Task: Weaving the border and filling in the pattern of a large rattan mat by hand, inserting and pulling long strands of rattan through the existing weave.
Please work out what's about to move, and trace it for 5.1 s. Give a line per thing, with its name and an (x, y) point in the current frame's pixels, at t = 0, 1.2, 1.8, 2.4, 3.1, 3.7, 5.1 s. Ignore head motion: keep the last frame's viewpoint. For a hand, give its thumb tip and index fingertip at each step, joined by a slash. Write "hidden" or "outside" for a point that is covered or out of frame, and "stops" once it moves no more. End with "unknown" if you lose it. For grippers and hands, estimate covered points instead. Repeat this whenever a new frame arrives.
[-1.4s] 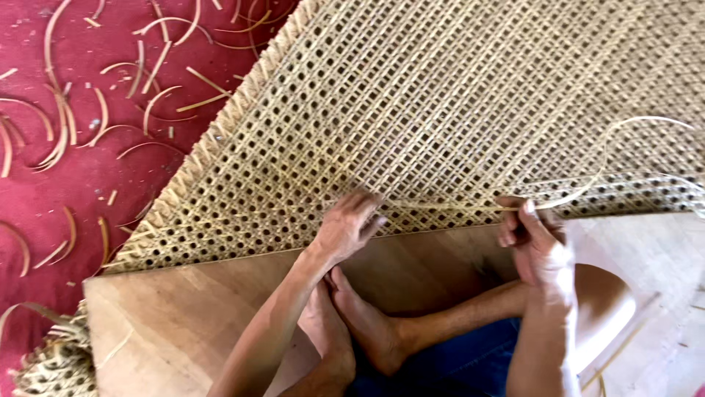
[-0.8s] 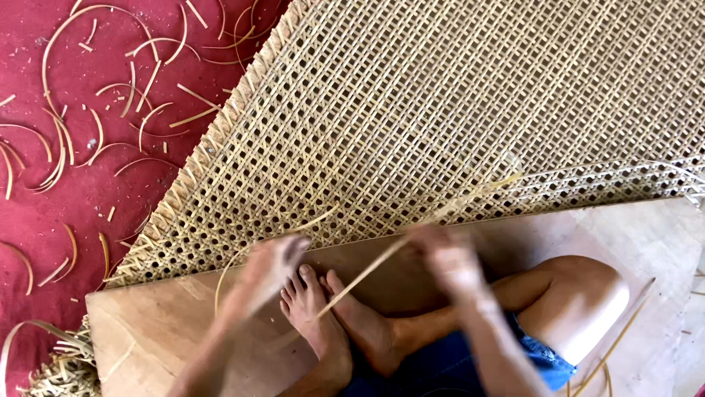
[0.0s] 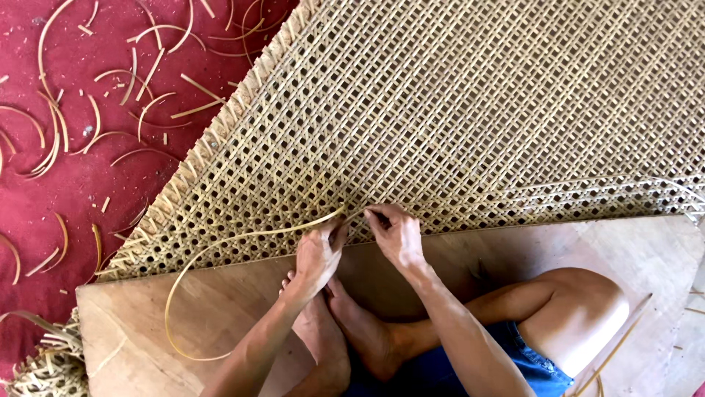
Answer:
long rattan strand: (176, 287) (226, 272) (232, 282) (204, 278) (272, 196) (188, 208) (445, 186)
left hand: (350, 227)/(348, 233) (384, 214)/(385, 199) (359, 224)/(361, 220) (347, 231)/(355, 215) (411, 217)/(420, 183) (380, 220)/(382, 215) (346, 190)/(285, 161)
right hand: (367, 213)/(366, 211) (401, 194)/(407, 191) (369, 201)/(377, 196) (388, 190)/(392, 191) (451, 183)/(455, 183) (386, 197)/(393, 194) (627, 182)/(618, 193)

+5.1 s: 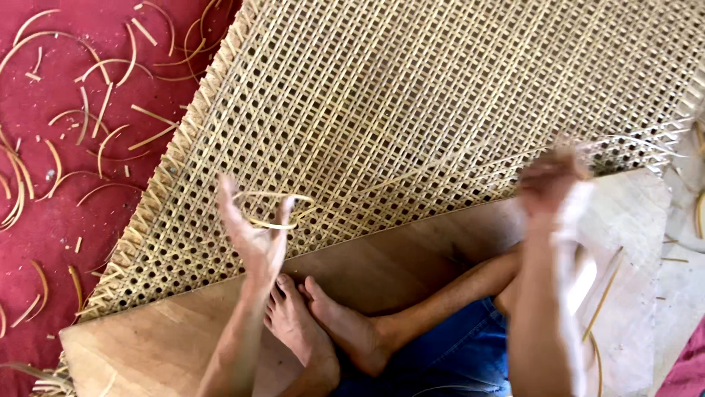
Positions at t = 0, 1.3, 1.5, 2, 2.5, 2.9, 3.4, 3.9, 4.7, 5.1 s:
long rattan strand: (397, 180) (482, 176) (492, 177) (495, 167) (495, 167) (495, 167) (495, 167) (495, 167) (470, 198) (402, 224)
left hand: (292, 199)/(219, 181) (299, 213)/(308, 197) (303, 219)/(307, 196) (329, 247)/(325, 226) (335, 307)/(327, 290) (278, 355)/(281, 323) (185, 282)/(191, 247) (393, 201)/(412, 187) (379, 252)/(379, 242) (284, 237)/(267, 278)
right hand: (569, 149)/(562, 161) (372, 185)/(356, 191) (442, 176)/(431, 177) (524, 201)/(531, 195) (578, 298)/(584, 286) (566, 326)/(571, 315) (611, 254)/(609, 234) (431, 226)/(436, 232) (500, 173)/(489, 179) (464, 182)/(447, 182)

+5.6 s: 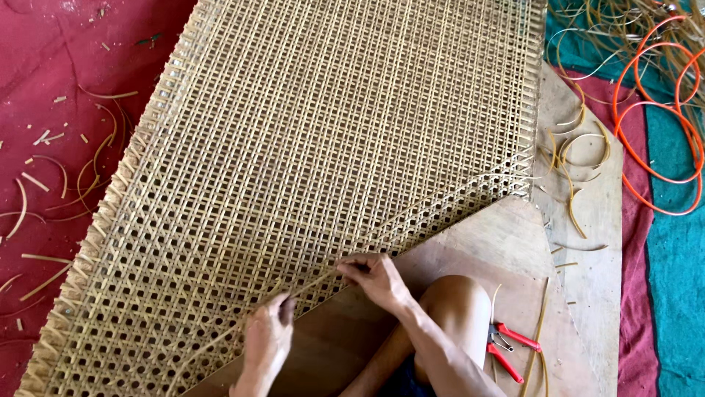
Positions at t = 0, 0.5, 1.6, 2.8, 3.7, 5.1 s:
long rattan strand: (226, 333) (201, 366) (174, 395) (179, 375) (162, 312) (160, 313)
left hand: (293, 305)/(289, 298) (315, 293)/(317, 291) (284, 302)/(280, 297) (302, 283)/(305, 277) (340, 248)/(335, 233) (279, 302)/(271, 284)
right hand: (341, 269)/(336, 266) (331, 281)/(328, 282) (291, 278)/(294, 272) (309, 264)/(309, 261) (355, 216)/(358, 218) (337, 241)/(334, 240)

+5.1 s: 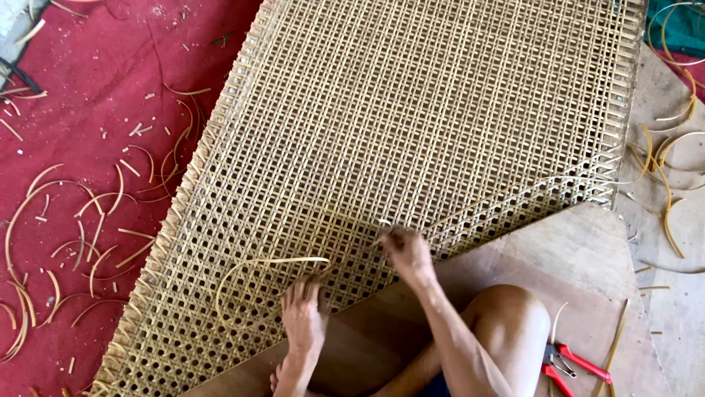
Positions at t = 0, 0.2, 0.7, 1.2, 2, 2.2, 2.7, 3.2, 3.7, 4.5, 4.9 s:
long rattan strand: (220, 292) (224, 292) (333, 267) (383, 242) (490, 203) (468, 200) (512, 208) (441, 238) (296, 352) (276, 339) (272, 337)
left hand: (325, 292)/(318, 275) (306, 294)/(303, 279) (269, 268)/(253, 258) (311, 274)/(320, 257) (325, 277)/(329, 263) (330, 275)/(332, 262) (332, 272)/(336, 254) (348, 287)/(349, 298) (389, 269)/(392, 261) (379, 266)/(381, 263) (374, 260)/(378, 254)
right hand: (384, 239)/(381, 237) (397, 232)/(378, 231) (402, 219)/(446, 200) (402, 224)/(381, 237) (474, 204)/(456, 209) (419, 222)/(411, 232) (501, 207)/(477, 215) (506, 198)/(497, 200) (379, 286)/(381, 299) (385, 244)/(384, 242) (387, 241)/(387, 239)

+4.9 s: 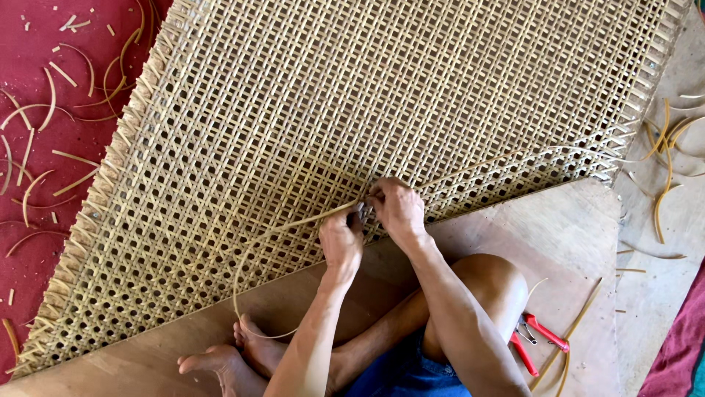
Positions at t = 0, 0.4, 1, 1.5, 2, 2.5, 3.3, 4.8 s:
long rattan strand: (236, 292) (259, 265) (263, 268) (262, 264) (262, 264) (265, 270) (272, 279) (251, 238)
left hand: (356, 219)/(361, 213) (400, 206)/(399, 194) (375, 224)/(377, 214) (373, 222)/(376, 214) (374, 219)/(379, 206) (377, 210)/(383, 203) (357, 231)/(360, 226) (392, 210)/(396, 201)
right hand: (373, 199)/(373, 196) (421, 181)/(424, 177) (383, 199)/(388, 193) (385, 199)/(388, 196) (387, 200)/(389, 195) (386, 196)/(391, 186) (401, 174)/(408, 170) (405, 187)/(407, 180)

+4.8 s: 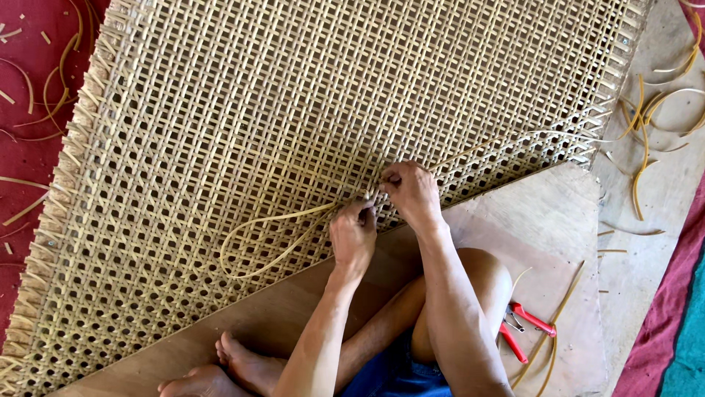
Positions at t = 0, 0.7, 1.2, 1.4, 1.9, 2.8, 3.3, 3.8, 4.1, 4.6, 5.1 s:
long rattan strand: (224, 254) (228, 256) (433, 196) (391, 184) (425, 161) (461, 171) (471, 165) stops
left hand: (369, 212)/(373, 203) (343, 240)/(345, 231) (353, 206)/(334, 190) (327, 211)/(332, 196) (323, 219)/(330, 198) (319, 227)/(315, 194) (342, 306)/(335, 272) (311, 339)/(311, 311) outside/(306, 367) outside outside
right hand: (382, 187)/(383, 179) (439, 154)/(447, 151) (532, 158)/(519, 161) (430, 149)/(425, 162) (458, 158)/(450, 173) (464, 160)/(453, 160) (391, 291)/(386, 296) outside outside outside outside

